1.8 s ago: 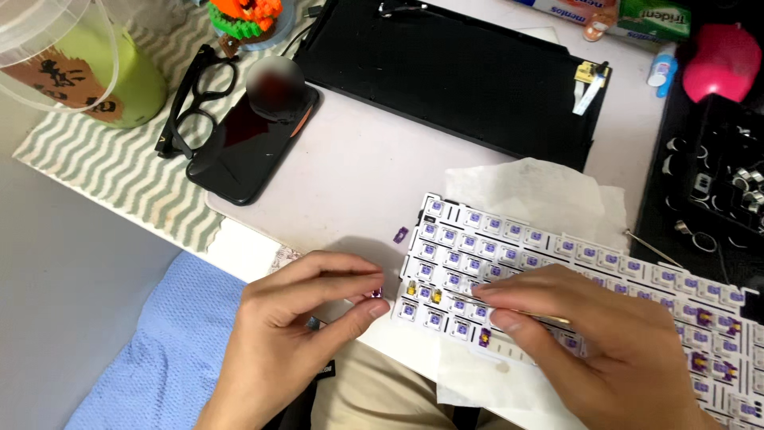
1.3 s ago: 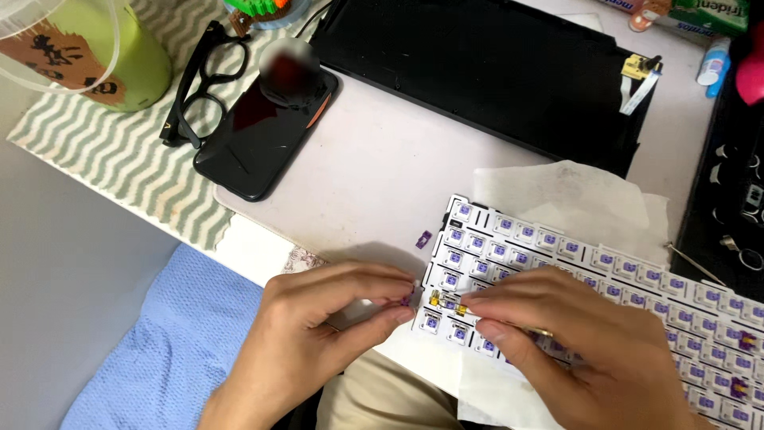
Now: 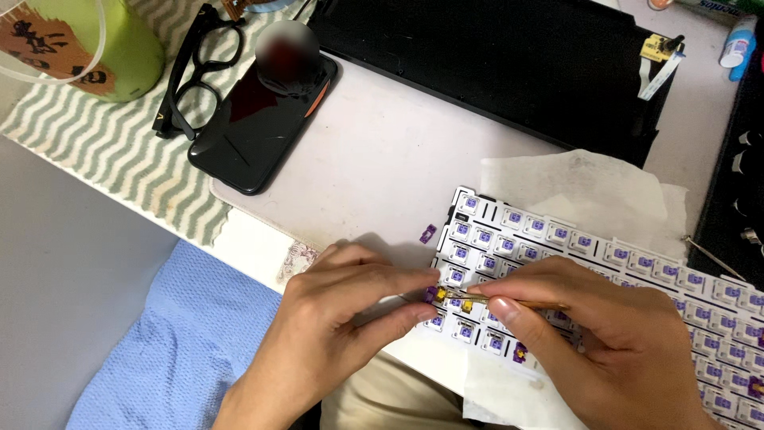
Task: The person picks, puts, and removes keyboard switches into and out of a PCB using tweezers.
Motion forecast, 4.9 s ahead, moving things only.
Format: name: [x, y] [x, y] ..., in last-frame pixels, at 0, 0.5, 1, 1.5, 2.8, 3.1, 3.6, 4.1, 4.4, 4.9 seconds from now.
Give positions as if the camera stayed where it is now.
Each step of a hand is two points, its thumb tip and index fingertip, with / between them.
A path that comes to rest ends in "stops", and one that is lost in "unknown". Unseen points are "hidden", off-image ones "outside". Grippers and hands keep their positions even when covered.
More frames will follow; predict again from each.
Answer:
gold metal tweezers: [506, 301] [510, 300] [509, 302] [510, 301] [551, 309] [551, 308] [553, 309] [553, 311] [548, 317] [543, 316]
purple stabilizer housing: [431, 294] [434, 294] [447, 295] [449, 291] [453, 296] [449, 296] [446, 295] hidden hidden hidden
left hand: [434, 315]/[437, 275] [440, 313]/[443, 275] [444, 309]/[448, 296] [445, 304]/[449, 297] [451, 313]/[457, 289] [450, 314]/[456, 288] [448, 306]/[432, 304] [404, 291]/[409, 320] [423, 314]/[417, 325] [443, 304]/[447, 292]
right hand: [497, 302]/[473, 291] [497, 303]/[480, 284] [496, 305]/[480, 282] [494, 307]/[481, 283] [540, 308]/[519, 292] [539, 308]/[518, 289] [538, 309]/[520, 293] [540, 312]/[524, 294] [528, 321]/[514, 296] [524, 320]/[511, 299]

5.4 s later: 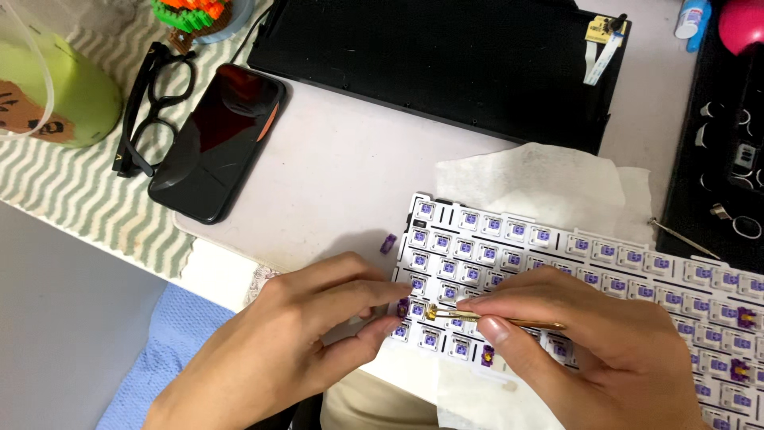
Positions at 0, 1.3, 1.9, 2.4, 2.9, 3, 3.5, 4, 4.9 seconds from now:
gold metal tweezers: [500, 320] [477, 329] [464, 336] [458, 319] [465, 320] [455, 319] [451, 319] [452, 316] [458, 302]
purple stabilizer housing: [402, 307] [366, 310] [364, 312] [367, 309] [349, 304] [351, 303] [356, 312] [361, 309] [376, 313]
yellow stabilizer stem: hidden [399, 305] [399, 305] [392, 314] [368, 315] stops
left hand: [394, 328]/[415, 294] [356, 320]/[351, 320] [369, 323]/[368, 308] [366, 323]/[363, 301] [352, 322]/[348, 307] [352, 320]/[346, 302] [358, 330]/[355, 304] [365, 324]/[362, 302] [382, 327]/[383, 306]
right hand: [483, 327]/[464, 305] [446, 333]/[431, 310] [447, 339]/[421, 316] [441, 327]/[418, 303] [445, 327]/[427, 305] [446, 331]/[423, 310] [430, 327]/[412, 325] [431, 327]/[414, 327] [451, 293]/[414, 313]

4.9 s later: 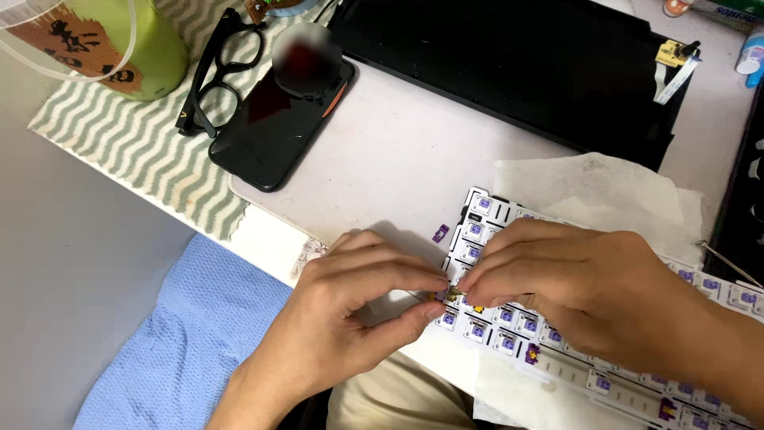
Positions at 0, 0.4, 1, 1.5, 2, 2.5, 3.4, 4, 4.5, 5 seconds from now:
gold metal tweezers: [516, 295] [520, 291] [527, 284] [533, 278] [534, 265] [532, 260] [540, 286] [548, 309] [536, 299] [553, 306]
purple stabilizer housing: [441, 294] [456, 294] hidden hidden [452, 295] stops
yellow stabilizer stem: [432, 295] [432, 295] [432, 295] [432, 295] [432, 295] [432, 295] [432, 295] [428, 291] [467, 299] [475, 305]
left hand: [446, 308]/[448, 288] [453, 315]/[458, 304] [444, 321]/[459, 296] [452, 303]/[456, 298] [462, 310]/[459, 293] [461, 304]/[456, 299] [427, 309]/[444, 272] [423, 294]/[426, 290] [450, 300]/[455, 294] [463, 308]/[469, 301]
right hand: [508, 286]/[471, 300] [506, 286]/[473, 290] [497, 288]/[478, 289] [500, 287]/[482, 286] [511, 283]/[482, 277] [522, 267]/[495, 267] [537, 298]/[504, 277] [536, 320]/[509, 304] [515, 310]/[497, 282] [529, 311]/[513, 290]

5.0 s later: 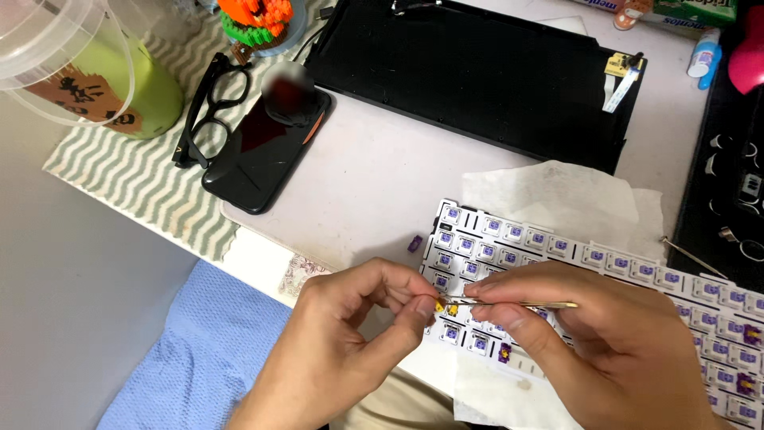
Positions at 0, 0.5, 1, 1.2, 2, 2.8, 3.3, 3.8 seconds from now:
gold metal tweezers: [510, 303] [519, 300] [544, 299] [556, 308] [565, 327] [547, 334] [546, 342] [514, 337]
yellow stabilizer stem: [438, 306] [438, 287] [435, 284] [436, 289] [428, 306] [445, 354] [449, 356] [432, 331]
left hand: [428, 309]/[435, 302] [429, 289]/[443, 276] [433, 302]/[444, 272] [437, 306]/[444, 280] [431, 329]/[421, 297] [447, 381]/[422, 340] [456, 386]/[435, 355] [441, 347]/[432, 327]
right hand: [489, 309]/[474, 291] [499, 305]/[485, 286] [521, 304]/[510, 283] [531, 311]/[514, 294] [543, 333]/[523, 313] [546, 343]/[514, 320] [537, 350]/[500, 325] [507, 345]/[481, 314]

